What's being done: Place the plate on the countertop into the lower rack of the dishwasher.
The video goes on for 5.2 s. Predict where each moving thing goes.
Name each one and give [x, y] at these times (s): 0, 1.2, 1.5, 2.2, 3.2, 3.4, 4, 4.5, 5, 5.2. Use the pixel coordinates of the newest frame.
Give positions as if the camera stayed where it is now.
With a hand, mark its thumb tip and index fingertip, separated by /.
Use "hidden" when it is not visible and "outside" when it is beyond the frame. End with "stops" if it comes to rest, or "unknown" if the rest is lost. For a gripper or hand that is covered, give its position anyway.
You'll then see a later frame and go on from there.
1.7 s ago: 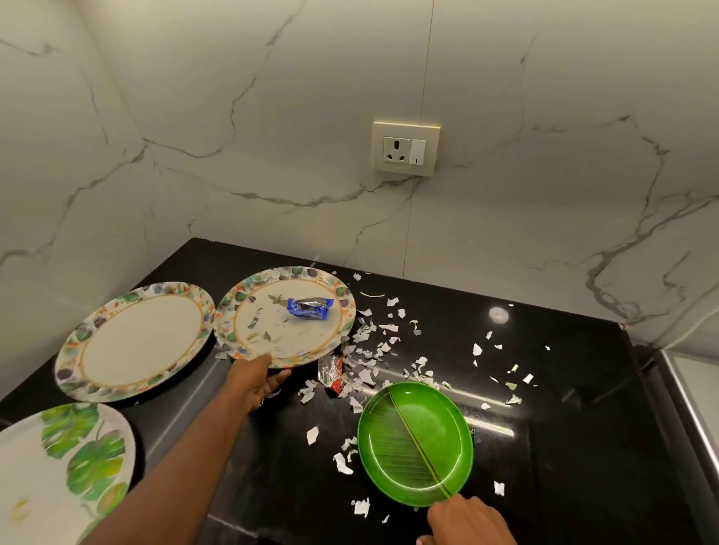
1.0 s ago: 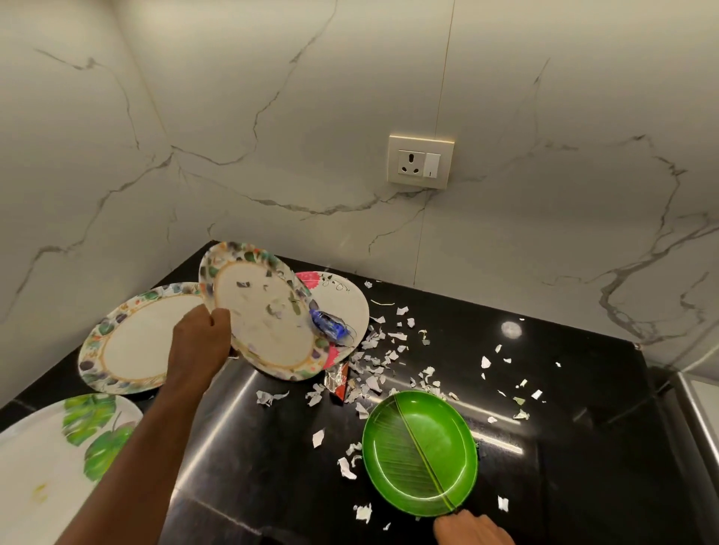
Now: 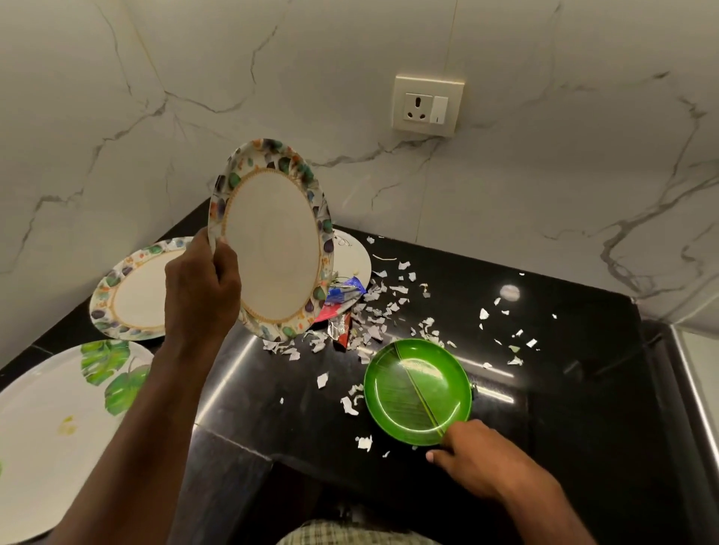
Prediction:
plate with multicolored patterned rim: [272, 239] [365, 255] [403, 302] [613, 375] [568, 406] [571, 408] [547, 399] [526, 399] outside outside
left hand: [218, 241]/[220, 247] [294, 262]/[300, 248] [353, 295]/[382, 285] [423, 355]/[427, 325] [483, 493]/[460, 471] [487, 490]/[459, 473] [500, 496]/[484, 464] [494, 497]/[486, 465] [524, 532]/[506, 489] outside
right hand: [428, 453]/[448, 456] [482, 375]/[492, 343] [484, 364]/[561, 294] outside/[701, 421] [647, 466]/[652, 427] [657, 474]/[663, 431] [641, 470]/[649, 436] [613, 493]/[612, 453] outside outside

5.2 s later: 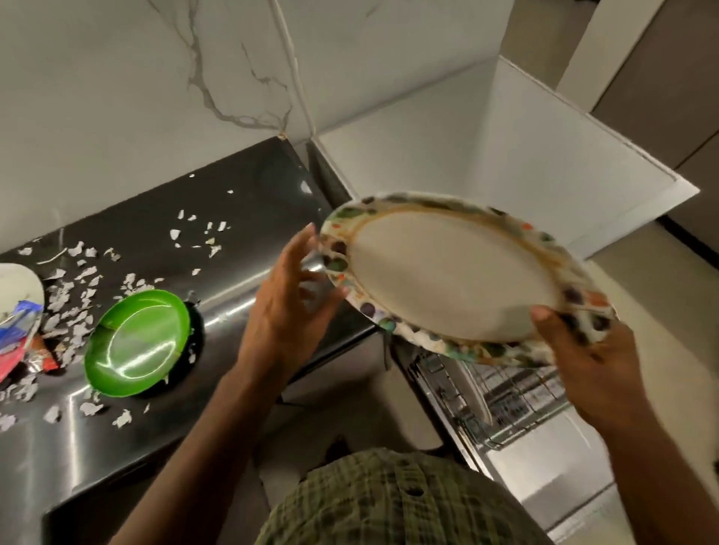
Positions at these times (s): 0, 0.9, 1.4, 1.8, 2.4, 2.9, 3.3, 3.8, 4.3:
plate with multicolored patterned rim: [461, 278] [598, 350] [563, 338] [555, 341] [554, 334] [547, 337] [547, 337] [547, 337] hidden
left hand: [348, 292]/[317, 233] [589, 309]/[603, 311] [554, 304]/[560, 304] [546, 308]/[553, 307] [543, 327]/[567, 309] [549, 370]/[590, 338] [522, 351]/[555, 301] [393, 337]/[392, 287] [229, 403]/[205, 354]
right hand: [533, 307]/[529, 295] [628, 396]/[624, 386] [593, 369]/[591, 360] [581, 372]/[580, 362] [574, 369]/[586, 361] [571, 376]/[579, 352] [541, 340]/[531, 317] [404, 334]/[394, 301] [250, 387]/[235, 356]

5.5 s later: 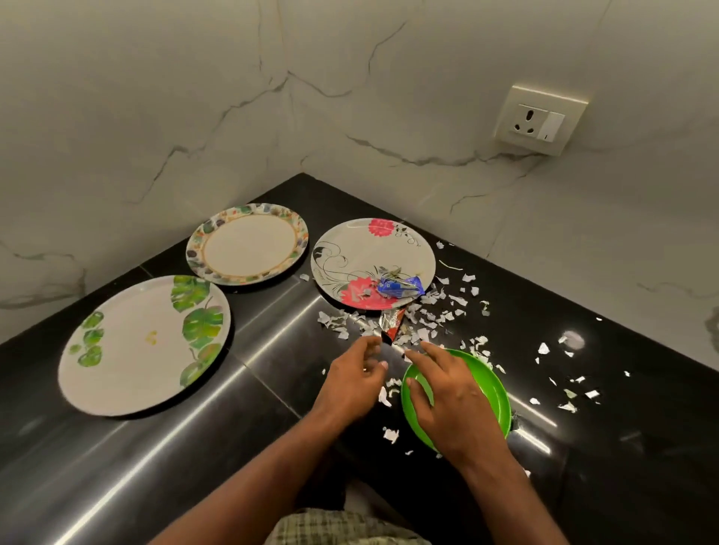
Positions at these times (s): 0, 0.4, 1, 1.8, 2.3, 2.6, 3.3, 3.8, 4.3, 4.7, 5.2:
white plate with pink flowers: [373, 263] [373, 263] [374, 252] [374, 227] [437, 307] [446, 320] [407, 294] [472, 356] [578, 498] outside outside
blue wrapper: [400, 287] [400, 287] [415, 275] hidden hidden hidden hidden hidden [427, 289] [427, 289] hidden
left hand: [384, 361]/[381, 337] [350, 315]/[350, 314] [364, 272]/[352, 265] [334, 252]/[319, 241] [382, 316]/[365, 291] [398, 333]/[381, 314] [350, 302]/[327, 279] [404, 308]/[410, 288] [534, 397]/[553, 386] outside unknown
right hand: [411, 384]/[409, 350] [410, 367]/[410, 338] [433, 359]/[433, 333] [446, 350]/[446, 323] [501, 364]/[507, 351] [524, 389]/[542, 364] [504, 366]/[498, 333] [523, 415]/[569, 398] outside outside unknown

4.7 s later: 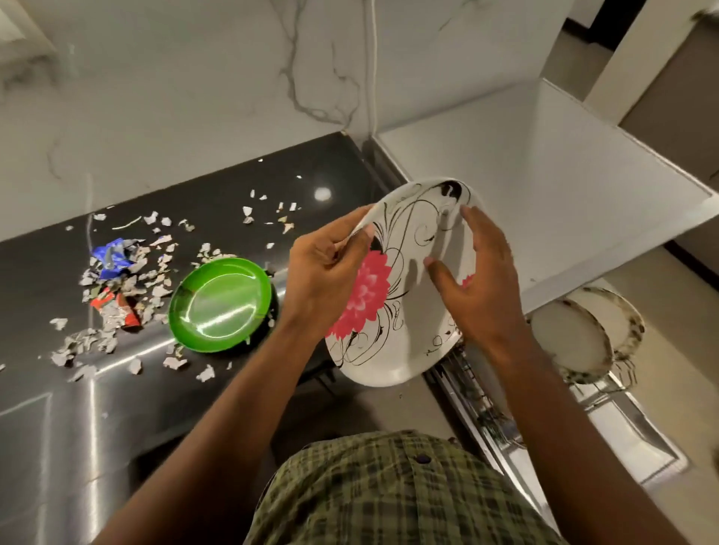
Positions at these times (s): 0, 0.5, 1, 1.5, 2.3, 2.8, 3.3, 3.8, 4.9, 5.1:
white plate with pink flowers: [402, 283] [554, 332] [644, 407] [623, 408] [578, 354] [566, 359] [550, 336] stops
left hand: [365, 230]/[374, 205] [593, 279]/[625, 266] [609, 353]/[609, 354] [622, 356]/[609, 349] [591, 328]/[579, 320] [587, 335]/[576, 325] [585, 349]/[574, 322] [622, 376]/[620, 340] [425, 350]/[400, 293] [360, 366]/[331, 314]
right hand: [427, 260]/[467, 205] [610, 304]/[621, 270] outside [683, 434]/[680, 414] [620, 377]/[621, 369] [598, 380]/[600, 369] [608, 365]/[619, 360] [629, 356]/[631, 337] [417, 329]/[401, 288] [357, 346]/[335, 305]

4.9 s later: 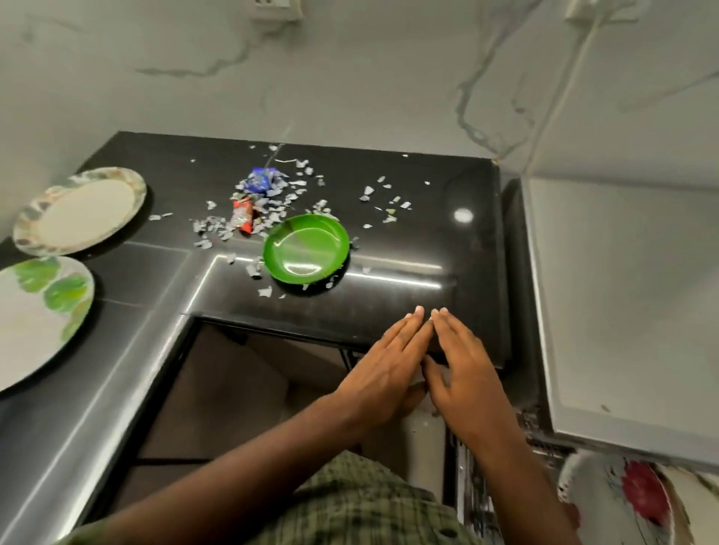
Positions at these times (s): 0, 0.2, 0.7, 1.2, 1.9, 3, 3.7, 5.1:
plate with multicolored patterned rim: [80, 210] [80, 210] [80, 210] [80, 210] [80, 210] [118, 219] [189, 201] [531, 427]
left hand: [422, 381]/[430, 317] [361, 355]/[364, 300] [285, 321]/[263, 272] [217, 305]/[192, 278] [171, 257]/[167, 256] [111, 236]/[101, 233] [116, 231]/[111, 223] [393, 337]/[404, 337]
right hand: [426, 359]/[434, 314] [367, 338]/[372, 295] [279, 304]/[267, 272] [216, 298]/[201, 273] [213, 293]/[199, 252] [216, 297]/[200, 255] [276, 181]/[274, 193] unknown

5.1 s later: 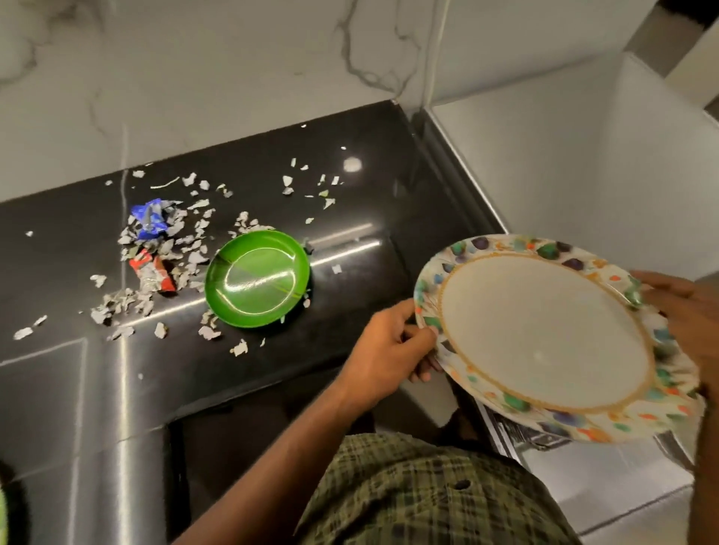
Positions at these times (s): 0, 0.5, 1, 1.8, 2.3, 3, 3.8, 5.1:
plate with multicolored patterned rim: [553, 335] [679, 442] [586, 457] [527, 401] [509, 395] [498, 390] [498, 390] hidden
left hand: [434, 329]/[442, 323] [623, 374]/[632, 368] [608, 362]/[603, 366] [566, 335]/[567, 335] [571, 334]/[561, 340] [603, 351]/[584, 336] [625, 267]/[607, 254] [229, 317]/[214, 310]

